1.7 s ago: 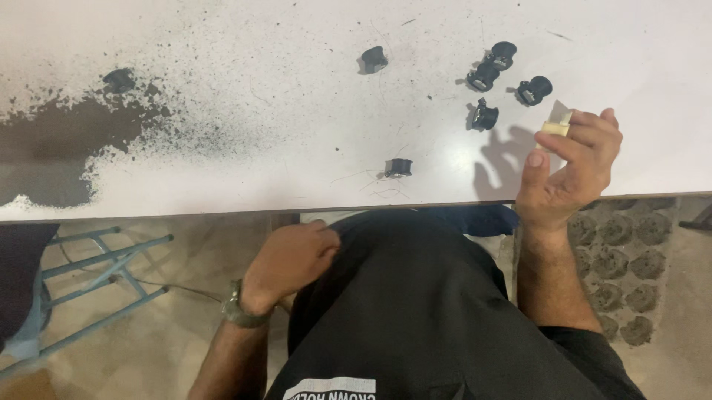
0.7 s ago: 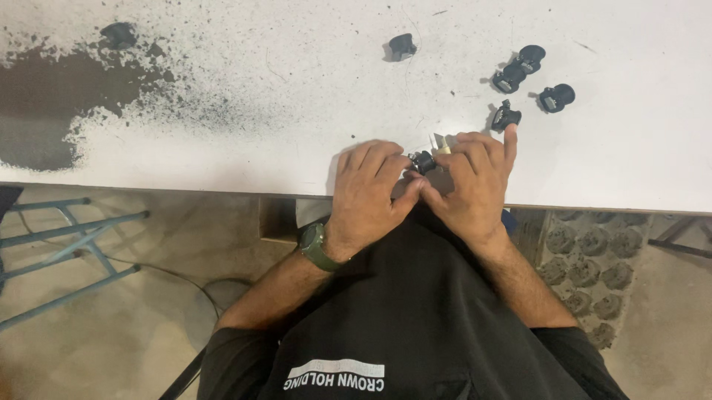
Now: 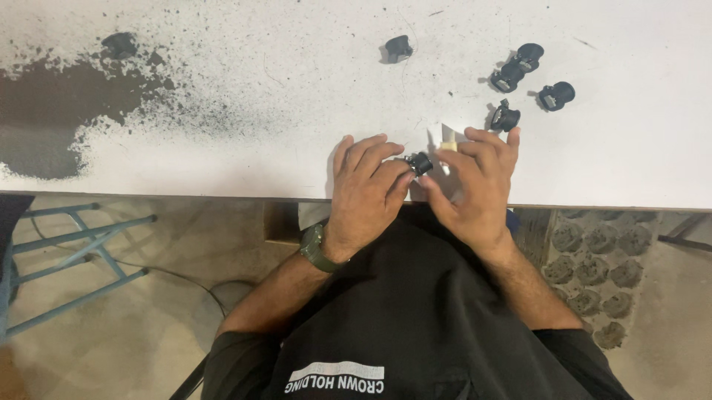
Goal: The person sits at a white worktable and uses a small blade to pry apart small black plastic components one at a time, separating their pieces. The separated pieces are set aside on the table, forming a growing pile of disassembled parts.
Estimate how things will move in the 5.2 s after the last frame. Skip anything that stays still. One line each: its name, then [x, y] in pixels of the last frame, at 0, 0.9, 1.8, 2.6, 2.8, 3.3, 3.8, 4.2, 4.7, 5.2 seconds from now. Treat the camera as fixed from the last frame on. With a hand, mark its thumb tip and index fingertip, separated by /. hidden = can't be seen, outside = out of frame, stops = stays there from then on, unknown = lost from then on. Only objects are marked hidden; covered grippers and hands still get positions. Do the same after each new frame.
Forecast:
small blade with cream taped handle: [448, 143] [433, 191] [426, 188] [421, 177] [420, 174] [441, 141] [435, 147] stops
left hand: [411, 179]/[407, 170] [410, 181]/[409, 173] [405, 175]/[404, 167] [403, 178]/[405, 168] [397, 180]/[393, 165] [405, 171]/[413, 151] [392, 174]/[393, 169] [383, 182]/[380, 173] [387, 182]/[385, 177] [399, 178]/[401, 160]
right hand: [428, 181]/[440, 161] [426, 187]/[433, 182] [426, 192]/[432, 192] [425, 184]/[425, 183] [429, 184]/[427, 179] [421, 175]/[430, 149] [423, 185]/[426, 159] [418, 183]/[432, 164] stops

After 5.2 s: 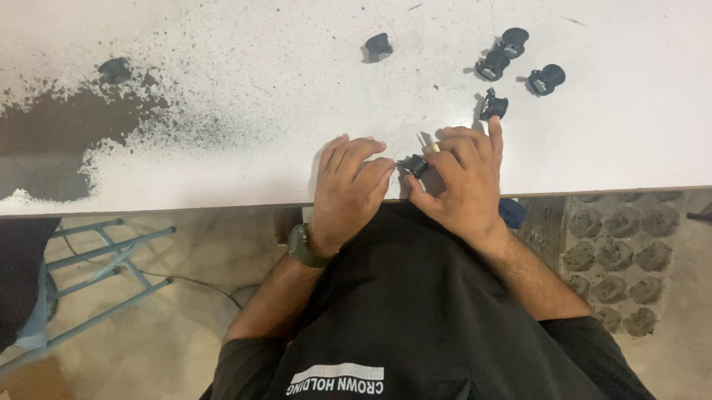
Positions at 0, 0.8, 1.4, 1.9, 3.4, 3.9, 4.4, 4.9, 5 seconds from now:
small blade with cream taped handle: [431, 146] [429, 148] [427, 146] [432, 193] [465, 146] [441, 139] [427, 144] [438, 147] [445, 148]
small black plastic spool component: [414, 166] [416, 169] [412, 168] [417, 167] [508, 98] stops
small black plastic spool component: [378, 47] [378, 47] [378, 47] [378, 47] [378, 47] [396, 128] [407, 166] stops
left hand: [392, 175]/[391, 157] [404, 173]/[399, 166] [393, 175]/[386, 171] [404, 176]/[394, 172] [371, 123]/[367, 92] [396, 134]/[402, 114] [408, 180]/[419, 155] [404, 179]/[403, 169] [403, 179]/[403, 169]
right hand: [412, 177]/[426, 158] [412, 181]/[423, 159] [414, 181]/[422, 157] [422, 187]/[427, 181] [462, 155]/[467, 149] [444, 162]/[432, 148] [415, 181]/[424, 155] [421, 178]/[434, 161] [427, 176]/[436, 164]

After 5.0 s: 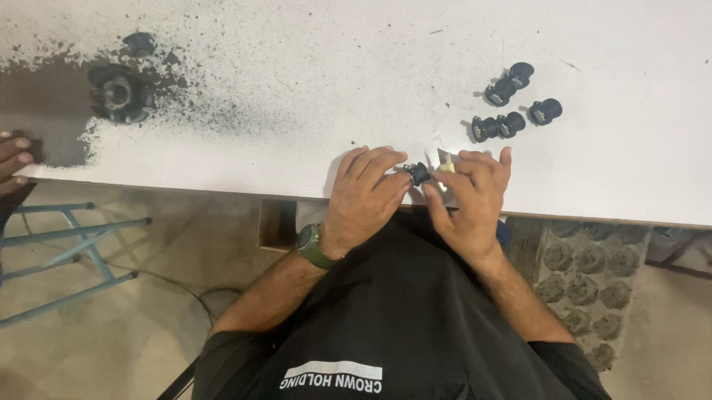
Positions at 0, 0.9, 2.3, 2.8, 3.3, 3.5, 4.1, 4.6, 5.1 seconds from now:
small blade with cream taped handle: [446, 164] [430, 202] [426, 199] [427, 199] [438, 156] [435, 160] [436, 164] stops
left hand: [406, 188]/[408, 177] [404, 187]/[405, 176] [406, 186]/[405, 180] [401, 188]/[400, 179] [405, 184]/[406, 164] [396, 182]/[398, 174] [395, 190]/[396, 187] [407, 196]/[405, 189] [397, 182]/[396, 176]
right hand: [427, 189]/[437, 178] [422, 198]/[429, 191] [421, 198]/[426, 197] [424, 195]/[425, 190] [418, 188]/[429, 165] [418, 191]/[428, 170] [418, 193]/[430, 175] stops

